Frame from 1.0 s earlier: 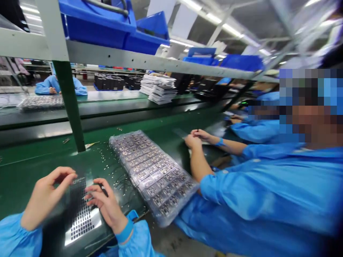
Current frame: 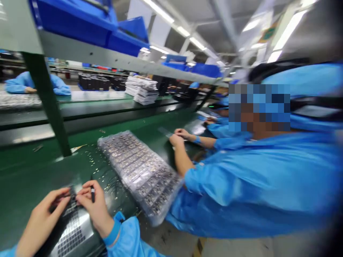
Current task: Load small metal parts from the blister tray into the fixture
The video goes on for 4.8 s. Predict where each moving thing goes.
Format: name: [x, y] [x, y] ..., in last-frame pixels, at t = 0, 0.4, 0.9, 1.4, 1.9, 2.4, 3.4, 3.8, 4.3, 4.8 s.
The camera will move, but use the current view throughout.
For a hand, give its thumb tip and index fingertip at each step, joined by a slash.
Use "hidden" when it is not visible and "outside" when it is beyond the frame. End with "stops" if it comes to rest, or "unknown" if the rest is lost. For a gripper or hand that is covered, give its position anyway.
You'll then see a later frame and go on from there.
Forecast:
black tweezers: [93, 192] [87, 197] [84, 201] [86, 200] [87, 198] [100, 198] [105, 222] [104, 222] [106, 218] [105, 224]
small metal part: [73, 201] [70, 212] [70, 217] [69, 214] [72, 215] [67, 216] [75, 243] stops
left hand: [68, 200]/[68, 193] [70, 201]/[72, 204] [71, 204]/[73, 206] [69, 203]/[70, 205] [71, 207]/[72, 208] [69, 208]/[67, 213] [78, 231]/[77, 235] stops
right hand: [75, 198]/[83, 188] [71, 206]/[79, 196] [67, 215]/[74, 202] [69, 211]/[77, 199] [72, 207]/[79, 198] [94, 194]/[90, 191] [90, 228]/[98, 232] [89, 228]/[97, 232] [92, 221]/[100, 225] [91, 229]/[97, 233]

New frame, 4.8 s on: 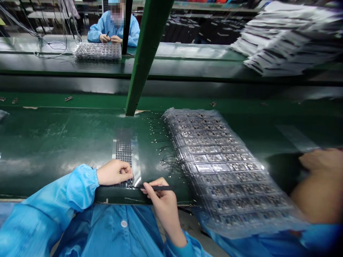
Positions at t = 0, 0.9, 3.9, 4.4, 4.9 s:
black tweezers: [158, 188] [157, 182] hidden hidden [155, 169]
small metal part: [129, 183] [129, 182] hidden hidden [136, 169]
right hand: [144, 182]/[147, 189] [145, 175]/[149, 179] unknown

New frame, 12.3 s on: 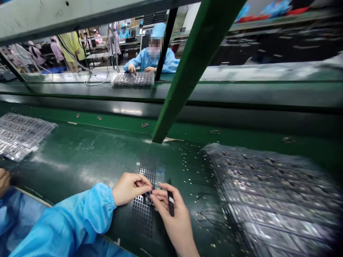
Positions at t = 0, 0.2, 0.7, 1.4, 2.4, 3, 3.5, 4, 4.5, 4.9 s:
small metal part: [148, 196] [148, 197] [148, 198] [149, 199] [150, 198] [150, 198] [153, 202] [152, 203] [154, 202] [153, 201]

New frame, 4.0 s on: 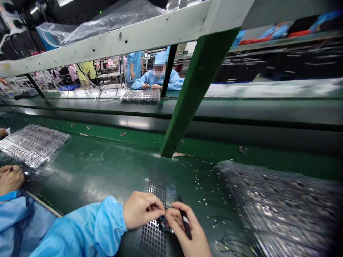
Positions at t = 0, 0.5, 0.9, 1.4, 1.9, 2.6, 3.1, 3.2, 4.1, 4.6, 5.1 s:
black tweezers: [184, 218] [186, 219] [187, 220] outside outside [188, 176] [186, 174] [185, 174] [199, 180] [183, 173] [214, 213]
small metal part: [164, 223] [166, 222] [166, 220] [160, 221] [160, 233] [161, 183] [162, 183] [162, 183] [162, 182] [161, 183] [163, 197]
left hand: [163, 213]/[165, 213] [163, 210]/[164, 211] [164, 208]/[162, 208] [167, 210]/[160, 209] [163, 222]/[162, 225] [163, 177]/[160, 180] [162, 177]/[161, 181] [162, 177]/[161, 181] [165, 177]/[161, 179] [163, 177]/[161, 180] [169, 192]/[164, 193]
right hand: [167, 211]/[172, 206] [166, 213]/[174, 207] [171, 209]/[175, 203] [196, 252]/[186, 241] [185, 241]/[185, 247] [177, 168]/[180, 174] [175, 168]/[178, 173] [175, 168]/[178, 173] [185, 168]/[186, 175] [174, 168]/[177, 172] [194, 197]/[195, 203]

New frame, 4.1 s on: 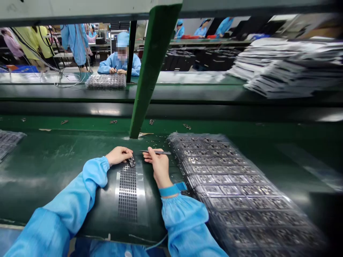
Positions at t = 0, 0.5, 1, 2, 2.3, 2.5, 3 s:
black tweezers: [157, 152] [146, 150] [166, 173] [160, 203] stops
small metal part: [131, 161] [131, 162] [133, 174] [134, 206] stops
left hand: [133, 156]/[131, 159] [132, 157]/[131, 160] [137, 168]/[133, 170] [136, 195]/[135, 197] stops
right hand: [147, 146]/[148, 150] [140, 147]/[142, 150] [154, 166]/[155, 170] [148, 196]/[150, 201] stops

